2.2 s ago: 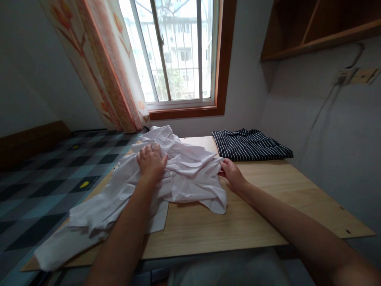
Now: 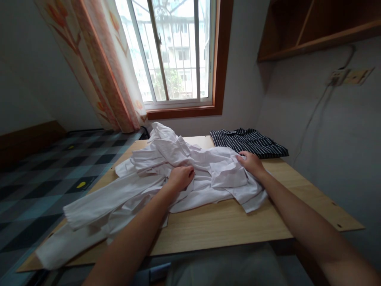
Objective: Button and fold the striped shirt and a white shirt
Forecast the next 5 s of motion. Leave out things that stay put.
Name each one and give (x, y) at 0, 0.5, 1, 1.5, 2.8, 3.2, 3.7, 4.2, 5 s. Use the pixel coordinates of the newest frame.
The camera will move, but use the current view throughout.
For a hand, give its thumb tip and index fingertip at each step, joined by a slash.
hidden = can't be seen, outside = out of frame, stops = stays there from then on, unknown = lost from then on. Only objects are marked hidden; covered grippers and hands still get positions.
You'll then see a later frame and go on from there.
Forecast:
white button-up shirt: (211, 179) (211, 179) (216, 189) (212, 191) (220, 190) stops
off-white long-sleeved shirt: (126, 189) (126, 189) (126, 186) (126, 186) (129, 182) (128, 182) (119, 175) stops
left hand: (194, 172)/(192, 174) (194, 170)/(191, 173) (166, 152)/(158, 144) (163, 155)/(155, 153) (194, 164)/(193, 169) (169, 166)/(167, 155) (153, 162)/(156, 153) (160, 155)/(164, 148) (186, 163)/(182, 173)
right hand: (237, 156)/(238, 153) (237, 157)/(238, 158) (249, 176)/(251, 177) (229, 163)/(235, 164) (252, 148)/(254, 148) (247, 151)/(249, 150) (246, 150)/(247, 150) (246, 150)/(246, 145) (251, 148)/(251, 148)

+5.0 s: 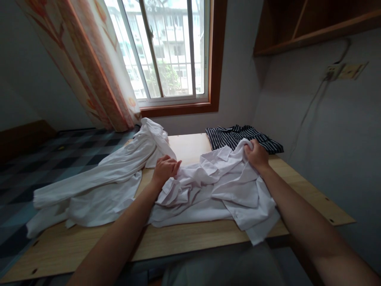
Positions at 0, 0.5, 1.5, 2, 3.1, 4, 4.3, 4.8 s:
white button-up shirt: (213, 189) (213, 189) (213, 190) (213, 189) (204, 199) (207, 228) (202, 201) (194, 193)
left hand: (180, 163)/(177, 173) (182, 172)/(187, 166) (178, 163)/(180, 165) (178, 162)/(177, 164) (169, 179)/(160, 185) (177, 180)/(170, 185) (174, 145)/(164, 144) (157, 116)/(155, 116)
right hand: (247, 146)/(247, 146) (249, 150)/(246, 142) (233, 156)/(237, 159) (236, 154)/(237, 157) (226, 160)/(229, 162) (234, 164)/(240, 167) (233, 135)/(233, 137) (221, 118)/(220, 118)

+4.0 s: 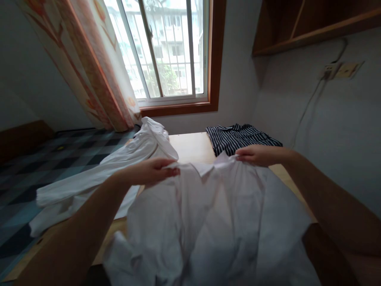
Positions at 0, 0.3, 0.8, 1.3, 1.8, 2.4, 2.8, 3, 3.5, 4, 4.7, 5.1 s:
white button-up shirt: (211, 222) (205, 197) (197, 190) (200, 200) (200, 200) (200, 200) (200, 200) (200, 200) (200, 200) (201, 204) (202, 206) (203, 210)
left hand: (181, 176)/(173, 182) (176, 142)/(166, 142) (159, 114)/(157, 115) (160, 148)/(162, 144) (154, 155)/(152, 150) (163, 151)/(165, 148) (157, 150)/(154, 153) (160, 157)/(153, 156) (151, 159)/(152, 156) (181, 152)/(186, 151) (183, 146)/(181, 148) (194, 159)/(193, 152)
right hand: (235, 160)/(241, 164) (234, 133)/(234, 134) (222, 115)/(221, 116) (209, 164)/(205, 158) (209, 169)/(206, 165) (210, 169)/(206, 165) (210, 169)/(206, 165) (210, 169)/(206, 165) (209, 169)/(206, 165) (210, 170)/(206, 165) (211, 181)/(208, 172) (212, 187)/(209, 178)

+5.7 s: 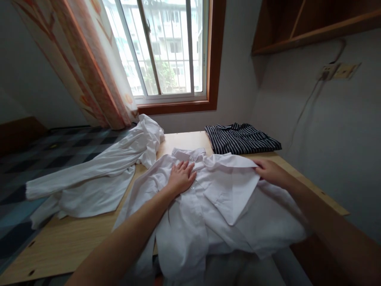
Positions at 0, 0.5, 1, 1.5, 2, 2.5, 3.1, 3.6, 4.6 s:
left hand: (196, 173)/(194, 164) (200, 175)/(195, 164) (200, 175)/(194, 164) (200, 170)/(192, 164) (204, 178)/(197, 167) (203, 159)/(200, 159) (206, 152)/(204, 157) (200, 151)/(202, 150) (199, 152)/(199, 152)
right hand: (252, 167)/(246, 166) (259, 135)/(264, 139) (220, 162)/(217, 163) (220, 191)/(214, 179) (221, 184)/(218, 181) (216, 157)/(215, 155) (218, 156)/(217, 157) (223, 152)/(224, 153) (235, 152)/(239, 155)

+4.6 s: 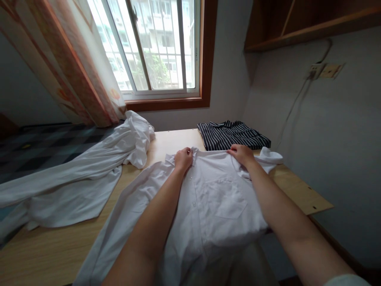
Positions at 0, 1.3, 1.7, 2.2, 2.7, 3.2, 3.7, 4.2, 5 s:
left hand: (191, 151)/(191, 151) (183, 144)/(186, 141) (166, 155)/(168, 153) (170, 159)/(169, 155) (169, 157)/(168, 156) (178, 162)/(178, 164) (182, 168)/(180, 161) (148, 177)/(143, 177) (137, 172)/(132, 177)
right hand: (227, 151)/(231, 153) (197, 162)/(195, 160) (197, 162)/(195, 160) (197, 162)/(195, 160) (193, 164)/(189, 157) (191, 165)/(187, 160) stops

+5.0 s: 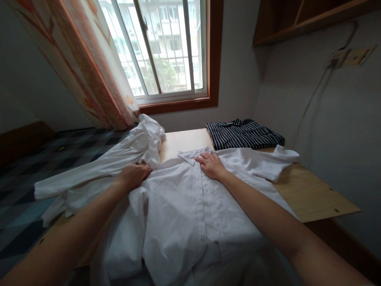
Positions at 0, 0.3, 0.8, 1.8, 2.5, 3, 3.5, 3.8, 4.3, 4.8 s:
left hand: (150, 170)/(146, 174) (171, 165)/(175, 165) (182, 169)/(181, 161) (200, 166)/(195, 158) (199, 161)/(197, 160) (198, 161)/(195, 161) (190, 157)/(192, 161) (196, 163)/(197, 160) (198, 164)/(199, 159) (194, 161)/(197, 159)
right hand: (201, 164)/(195, 158) (201, 164)/(195, 158) (201, 164)/(195, 159) (203, 163)/(199, 158) (202, 158)/(198, 153) (200, 158)/(197, 157) (204, 155)/(201, 154) (201, 157)/(200, 154) (199, 161)/(200, 159) (201, 154)/(201, 156)

